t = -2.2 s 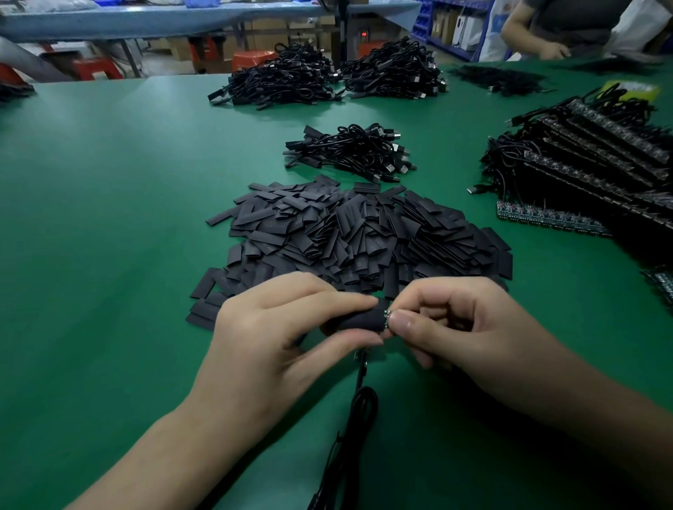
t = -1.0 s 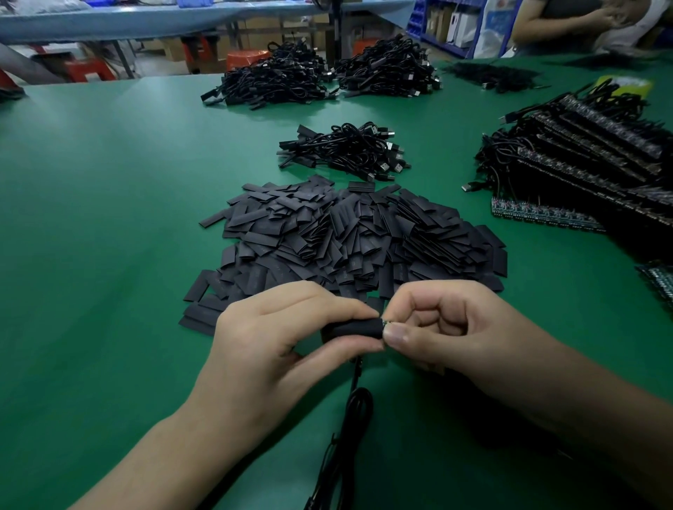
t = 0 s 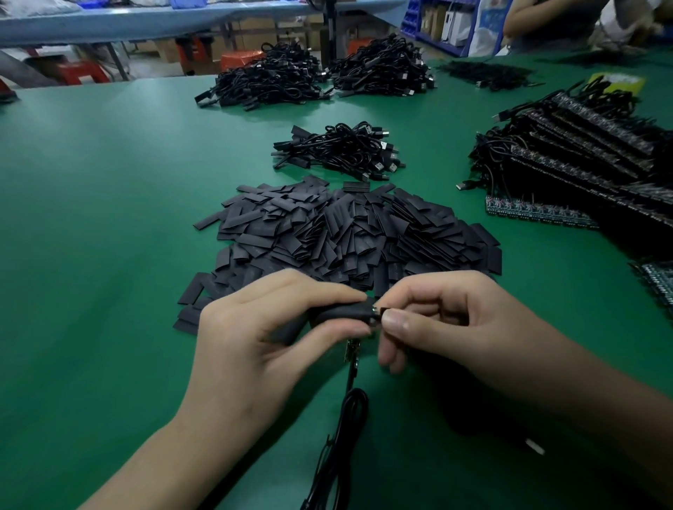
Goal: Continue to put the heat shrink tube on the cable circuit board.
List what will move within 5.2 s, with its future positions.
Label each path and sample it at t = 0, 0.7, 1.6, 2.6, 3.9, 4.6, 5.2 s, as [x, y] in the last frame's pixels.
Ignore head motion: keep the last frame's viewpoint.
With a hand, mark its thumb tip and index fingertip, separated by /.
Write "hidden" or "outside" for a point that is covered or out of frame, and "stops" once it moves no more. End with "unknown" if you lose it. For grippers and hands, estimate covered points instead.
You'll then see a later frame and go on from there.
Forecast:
black heat shrink tube: [343, 312] [342, 316] [351, 282] [339, 242] hidden hidden hidden
black USB cable with circuit board: [454, 384] [448, 328] [431, 343] [455, 289] hidden hidden hidden
black USB cable with circuit board: [345, 436] [345, 436] [345, 436] [345, 436] [470, 353] [487, 392] [480, 385]
black heat shrink tube: hidden hidden hidden hidden hidden [362, 316] [335, 302]
left hand: [363, 320]/[358, 296] [364, 326]/[360, 301] [365, 318]/[344, 245] [350, 295]/[319, 238] [394, 340]/[384, 306] [344, 313]/[357, 306] [347, 312]/[340, 288]
right hand: [382, 316]/[375, 336] [375, 310]/[377, 350] [380, 312]/[373, 310] [397, 277]/[391, 272] [396, 266]/[387, 284] [379, 298]/[385, 319] [387, 296]/[378, 309]

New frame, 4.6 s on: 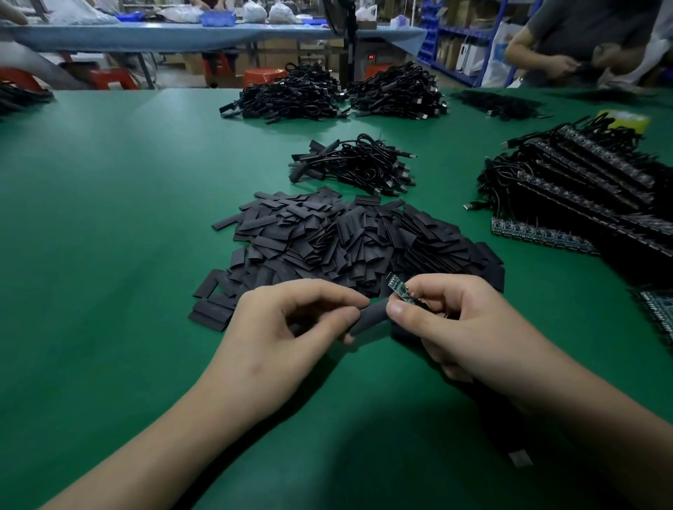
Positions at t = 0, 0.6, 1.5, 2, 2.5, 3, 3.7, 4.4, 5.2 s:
black USB cable with circuit board: [484, 397] [478, 390] [496, 396] [492, 405] [487, 409] [450, 324] [449, 323] [438, 332] [449, 328]
black heat shrink tube: [368, 318] [345, 302] [354, 328] [349, 330] [360, 344] [347, 312] [353, 311] [358, 287] [356, 285]
left hand: [352, 315]/[365, 307] [355, 312]/[350, 289] [355, 336]/[362, 312] [359, 341]/[361, 320] [374, 358]/[376, 330] [359, 318]/[358, 301] [358, 317]/[358, 295] [375, 315]/[352, 248] [370, 308]/[349, 246]
right hand: [386, 302]/[390, 323] [393, 300]/[384, 312] [389, 331]/[393, 340] [383, 341]/[392, 347] [382, 342]/[389, 344] [387, 317]/[389, 318] [396, 307]/[391, 319] [384, 311]/[382, 316] [386, 313]/[382, 305]

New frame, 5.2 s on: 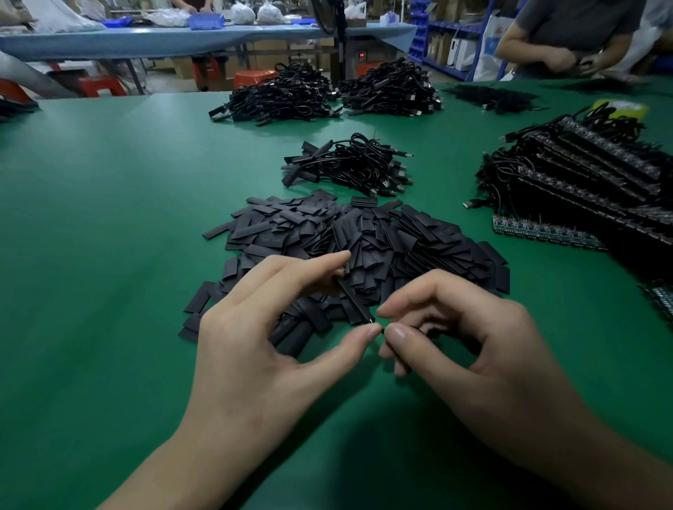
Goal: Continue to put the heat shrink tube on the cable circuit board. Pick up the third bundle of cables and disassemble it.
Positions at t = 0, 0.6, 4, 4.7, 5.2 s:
black USB cable with circuit board: [457, 342] [411, 324] hidden hidden hidden
black heat shrink tube: [354, 298] [321, 271] hidden hidden hidden
left hand: [371, 322]/[345, 255] [340, 302]/[307, 237] unknown
right hand: [388, 327]/[384, 319] [379, 340]/[377, 325] unknown

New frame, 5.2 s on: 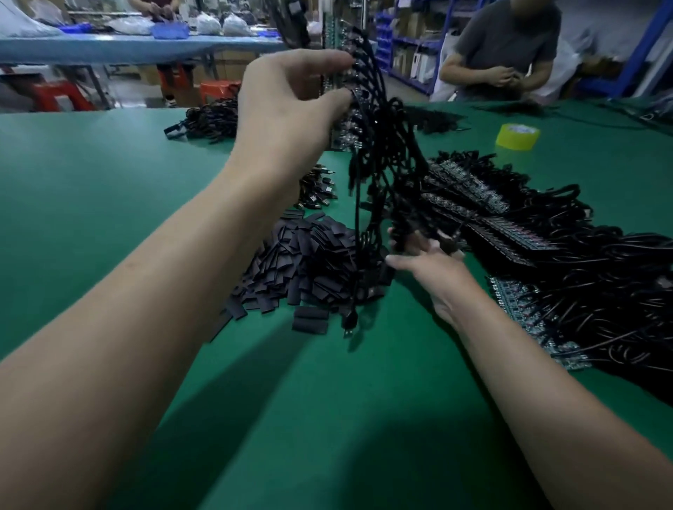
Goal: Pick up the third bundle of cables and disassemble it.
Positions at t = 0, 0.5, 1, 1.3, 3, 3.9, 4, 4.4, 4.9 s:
bundle of cables on a circuit board panel: [373, 142] [373, 157] [405, 167] [436, 177] [266, 335] [267, 326] [266, 336] [298, 378] [285, 371]
left hand: [351, 94]/[350, 57] [344, 125]/[351, 88] [384, 136]/[399, 101] [425, 137]/[439, 106] [250, 280]/[287, 239] [271, 344]/[245, 342] [291, 390]/[245, 369] [261, 319]/[259, 327] [253, 315]/[254, 311]
right hand: [384, 262]/[401, 235] [465, 205]/[432, 218] [424, 187]/[420, 191] [441, 195]/[446, 197] [485, 94]/[488, 123] [293, 250]/[297, 251] [287, 266]/[290, 265] [290, 302]/[308, 304] [249, 296]/[261, 304]

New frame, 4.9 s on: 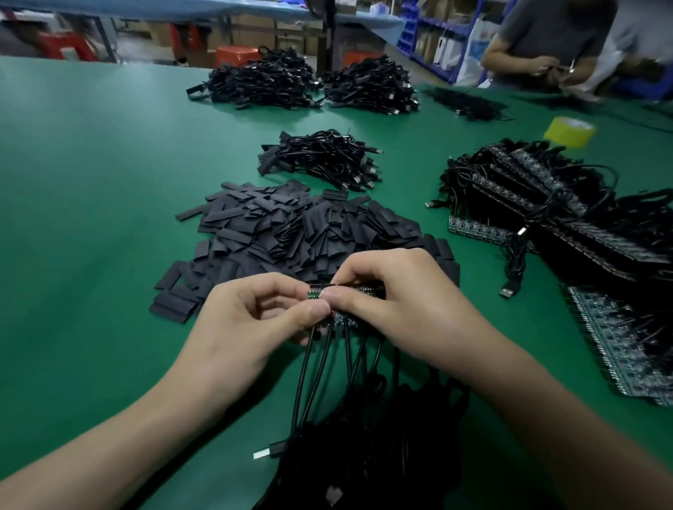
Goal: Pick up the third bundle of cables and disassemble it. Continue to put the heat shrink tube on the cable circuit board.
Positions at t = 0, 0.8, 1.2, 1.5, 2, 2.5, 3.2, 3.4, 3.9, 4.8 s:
bundle of cables on a circuit board panel: [368, 389] [364, 393] [370, 403] stops
black USB cable with circuit board: hidden [281, 431] [273, 416] [304, 361] [408, 316] [399, 375] [401, 386] [405, 381] [414, 363] [413, 364]
black heat shrink tube: hidden hidden hidden hidden hidden hidden hidden [220, 268] [212, 240] [288, 283]
left hand: [327, 316]/[321, 309] [329, 321]/[321, 311] [296, 295]/[282, 293] [235, 233]/[253, 233] [213, 303]/[211, 280] [199, 292]/[201, 291] [231, 281]/[227, 264] [213, 275]/[224, 256] [200, 238]/[230, 235] [299, 294]/[298, 272]
right hand: [317, 291]/[325, 300] [314, 300]/[318, 317] [287, 316]/[285, 312] [346, 227]/[330, 260] [349, 261]/[361, 279] [324, 300]/[339, 311] [321, 307]/[335, 328] [330, 291]/[336, 313] [354, 254]/[345, 281] [362, 260]/[352, 280]

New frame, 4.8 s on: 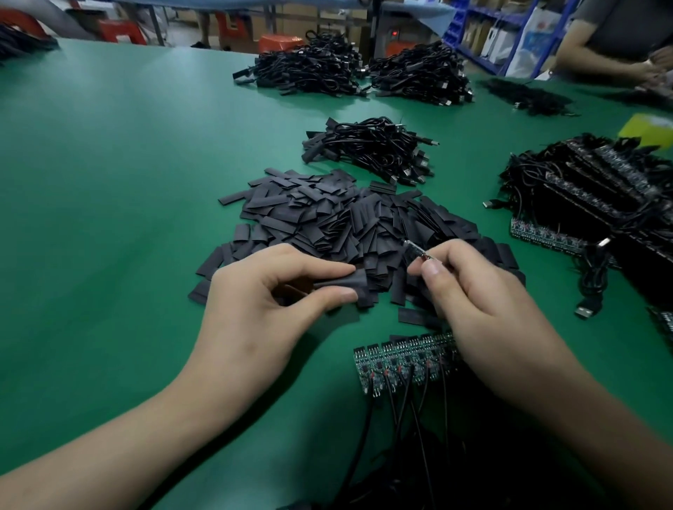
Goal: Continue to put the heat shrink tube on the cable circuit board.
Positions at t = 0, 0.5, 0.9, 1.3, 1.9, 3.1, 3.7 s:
black USB cable with circuit board: [484, 389] [481, 388] [480, 390] [481, 399] [480, 404] [450, 317] [450, 313]
black heat shrink tube: [342, 281] [346, 289] [348, 294] [346, 296] [355, 321] [346, 301] [347, 295]
left hand: [354, 294]/[354, 269] [356, 302]/[357, 277] [360, 307]/[360, 280] [362, 308]/[359, 279] [365, 331]/[371, 306] [359, 310]/[363, 285] [360, 306]/[365, 281]
right hand: [428, 261]/[412, 283] [403, 288]/[398, 333] [401, 290]/[396, 335] [389, 305]/[392, 345] [394, 315]/[394, 356] [393, 304]/[388, 304] [398, 295]/[392, 294]

